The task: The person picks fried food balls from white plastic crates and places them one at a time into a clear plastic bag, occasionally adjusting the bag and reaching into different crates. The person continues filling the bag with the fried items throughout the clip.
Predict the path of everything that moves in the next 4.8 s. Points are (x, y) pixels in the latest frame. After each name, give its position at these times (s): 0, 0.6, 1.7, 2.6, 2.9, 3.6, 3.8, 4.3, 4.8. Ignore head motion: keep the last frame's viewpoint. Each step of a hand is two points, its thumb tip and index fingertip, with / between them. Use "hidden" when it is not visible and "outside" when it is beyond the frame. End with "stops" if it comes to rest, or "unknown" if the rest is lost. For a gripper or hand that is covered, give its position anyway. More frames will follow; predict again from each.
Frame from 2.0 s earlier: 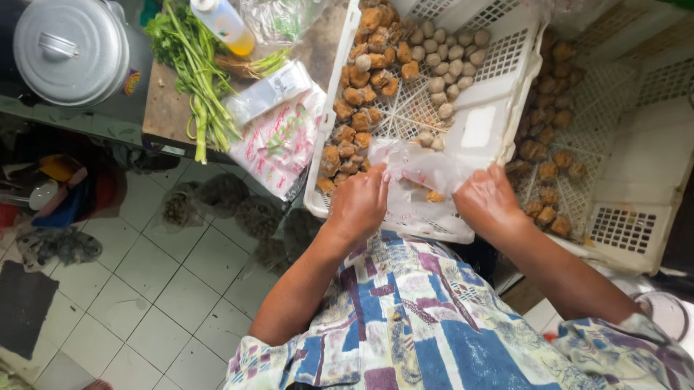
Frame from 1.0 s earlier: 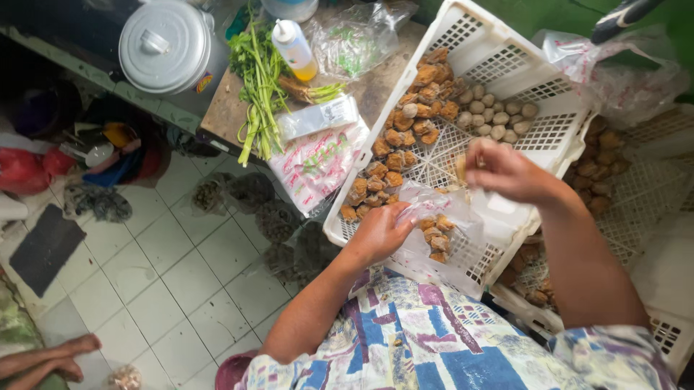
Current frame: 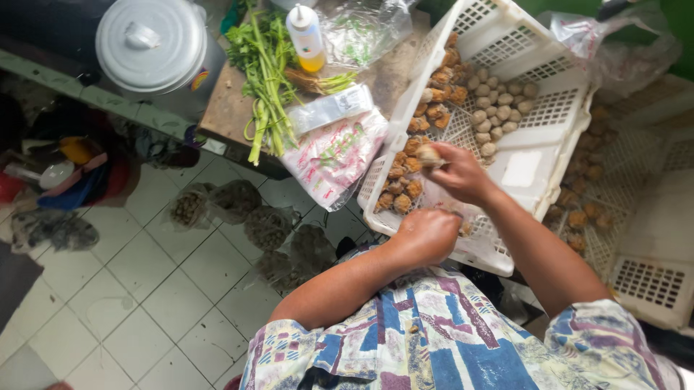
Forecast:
pale fried ball: (429, 157) (464, 209) hidden hidden hidden hidden hidden hidden hidden
golden fried ball: hidden hidden hidden (476, 140) (468, 209) hidden hidden hidden hidden
pale fried ball: hidden hidden hidden hidden hidden (463, 151) (467, 215) hidden hidden
golden fried ball: hidden hidden hidden hidden hidden (403, 160) (403, 160) (443, 161) (490, 162)
left hand: (448, 229)/(449, 228) (453, 192)/(452, 202) (447, 193)/(445, 199) (455, 206)/(450, 211) (449, 194)/(450, 184) (447, 194)/(448, 193) (445, 193)/(447, 187) (463, 235)/(456, 232) (447, 195)/(450, 193)
right hand: (424, 170)/(420, 158) (461, 226)/(464, 207) (488, 206)/(490, 191) (474, 147)/(485, 138) (470, 219)/(473, 210) (458, 165)/(465, 152) (470, 225)/(465, 211) (418, 169)/(398, 160) (474, 177)/(474, 168)

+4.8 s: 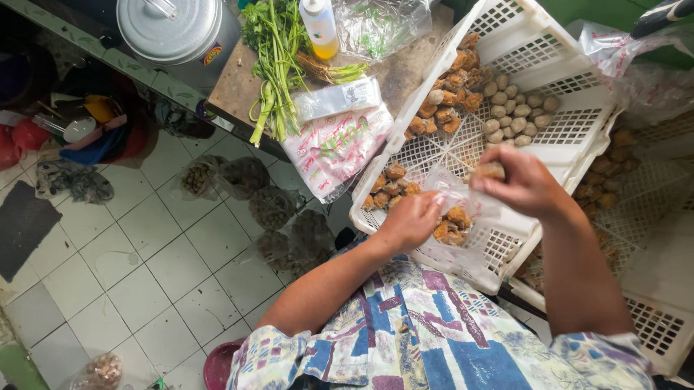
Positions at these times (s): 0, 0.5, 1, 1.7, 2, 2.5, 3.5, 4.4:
golden fried ball: (396, 171) (396, 171) (454, 171) hidden hidden hidden hidden hidden
left hand: (441, 201)/(446, 199) (456, 233)/(451, 231) (451, 211)/(449, 213) (448, 216)/(444, 220) (438, 207)/(441, 205) (431, 196)/(436, 199) (443, 188)/(451, 188) (456, 274)/(462, 270)
right hand: (470, 187)/(473, 176) (428, 181)/(434, 170) (447, 179)/(448, 166) (438, 133)/(453, 113) (463, 136)/(478, 114) (461, 179)/(459, 175) (444, 235)/(450, 206) (399, 208)/(395, 186)

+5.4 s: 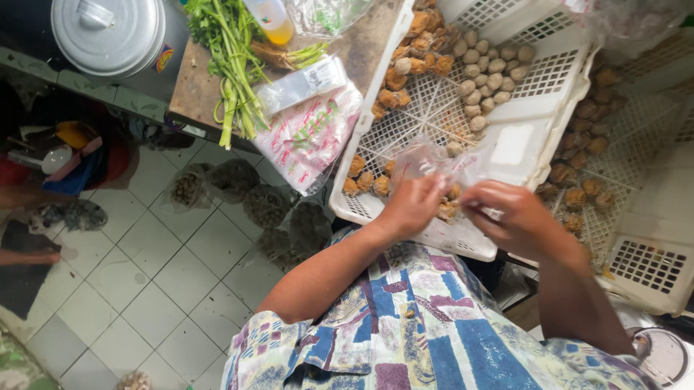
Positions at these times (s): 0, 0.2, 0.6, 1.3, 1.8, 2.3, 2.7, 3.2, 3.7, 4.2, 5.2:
clear plastic bag: (440, 190) (431, 196) (427, 194) (454, 196) (429, 185) (425, 189) (446, 184) (430, 204) (420, 191) (436, 179) (444, 181)
pale fried ball: hidden hidden hidden (381, 185) (381, 185) (431, 183) (483, 181) hidden hidden hidden hidden
golden fried ball: hidden hidden hidden hidden hidden hidden hidden hidden hidden (360, 180) (462, 194)
left hand: (446, 187)/(453, 182) (459, 236)/(456, 232) (458, 239)/(454, 235) (446, 180)/(454, 182) (457, 211)/(451, 212) (449, 234)/(455, 231) (439, 163)/(451, 157) (460, 232)/(458, 229) (461, 220)/(460, 216) (452, 183)/(453, 186) (440, 162)/(449, 162)
right hand: (464, 214)/(460, 205) (431, 175)/(432, 163) (394, 177)/(386, 162) (488, 156)/(483, 144) (439, 184)/(446, 175) (382, 187)/(384, 172) (470, 201)/(464, 176) (385, 179)/(372, 164) (381, 157)/(376, 146) (456, 190)/(455, 176) (460, 213)/(466, 195)

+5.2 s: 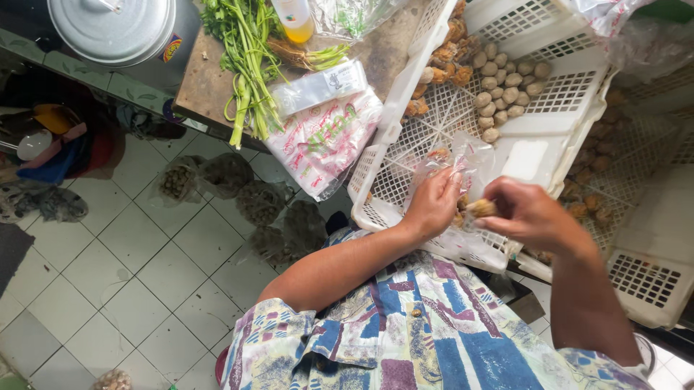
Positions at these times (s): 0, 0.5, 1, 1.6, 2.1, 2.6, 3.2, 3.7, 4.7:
clear plastic bag: (461, 193) (442, 206) (457, 198) (457, 201) (438, 197) (429, 204) (450, 204) (449, 209) (447, 202)
left hand: (460, 175)/(465, 175) (468, 251)/(475, 243) (475, 199)/(478, 204) (459, 196)/(480, 152) (424, 158)/(429, 154) (414, 226)/(392, 231) (408, 220)/(400, 217) (416, 222)/(405, 220) (414, 194)/(416, 171)
right hand: (475, 225)/(481, 208) (385, 196)/(364, 197) (475, 151)/(483, 125) (463, 227)/(506, 202) (461, 227)/(459, 225) (447, 239)/(452, 243) (465, 172)/(448, 161) (476, 136)/(471, 130) (454, 136)/(459, 133)

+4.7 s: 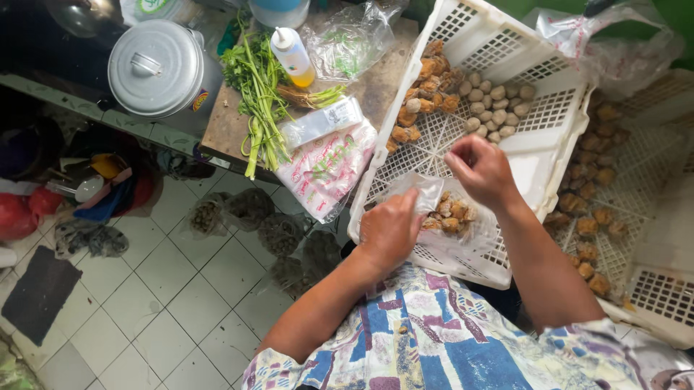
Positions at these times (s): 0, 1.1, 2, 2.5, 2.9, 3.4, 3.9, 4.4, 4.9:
left hand: (410, 213)/(410, 192) (406, 189)/(402, 175) (404, 195)/(404, 197) (405, 182)/(409, 187) (408, 188)/(405, 193) (408, 185)/(407, 191) (419, 212)/(416, 214) (421, 202)/(419, 205) (420, 189)/(418, 200)
right hand: (446, 157)/(452, 154) (406, 246)/(403, 214) (440, 115)/(444, 96) (437, 219)/(438, 205) (393, 135)/(393, 118) (438, 221)/(441, 209) (446, 169)/(443, 145) (473, 175)/(469, 169) (449, 224)/(449, 206)

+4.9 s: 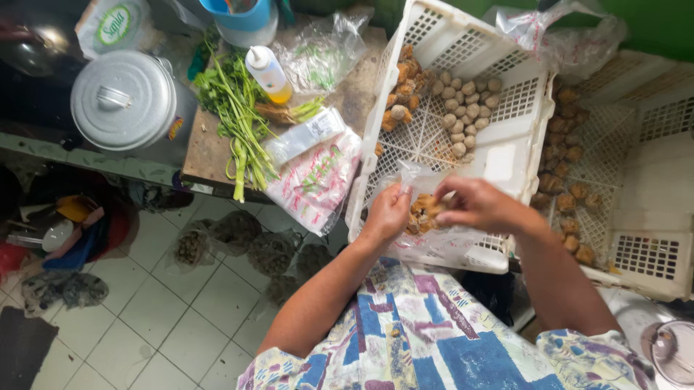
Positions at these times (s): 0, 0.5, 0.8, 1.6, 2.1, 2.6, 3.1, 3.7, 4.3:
golden fried ball: hidden (404, 88) (425, 98) hidden hidden hidden hidden hidden hidden
golden fried ball: (378, 148) (378, 148) (378, 148) (378, 148) (378, 148) (414, 143) hidden hidden hidden
golden fried ball: hidden hidden hidden hidden hidden (412, 102) (412, 102) (410, 126) hidden
golden fried ball: hidden hidden hidden (394, 116) (394, 116) (394, 116) (394, 116) (394, 116) (418, 102)
left hand: (408, 188)/(407, 199) (404, 191)/(406, 192) (393, 189)/(393, 194) (399, 184)/(399, 192) (400, 186)/(399, 191) (399, 191)/(400, 197) (400, 192)/(406, 191) (397, 191)/(401, 193) (399, 192)/(407, 194)
right hand: (442, 219)/(439, 202) (387, 84)/(404, 69) (416, 104)/(423, 90) (427, 127)/(433, 114) (393, 146)/(392, 135) (418, 139)/(414, 134) (430, 211)/(432, 205) (402, 139)/(400, 124) (413, 116)/(417, 101)

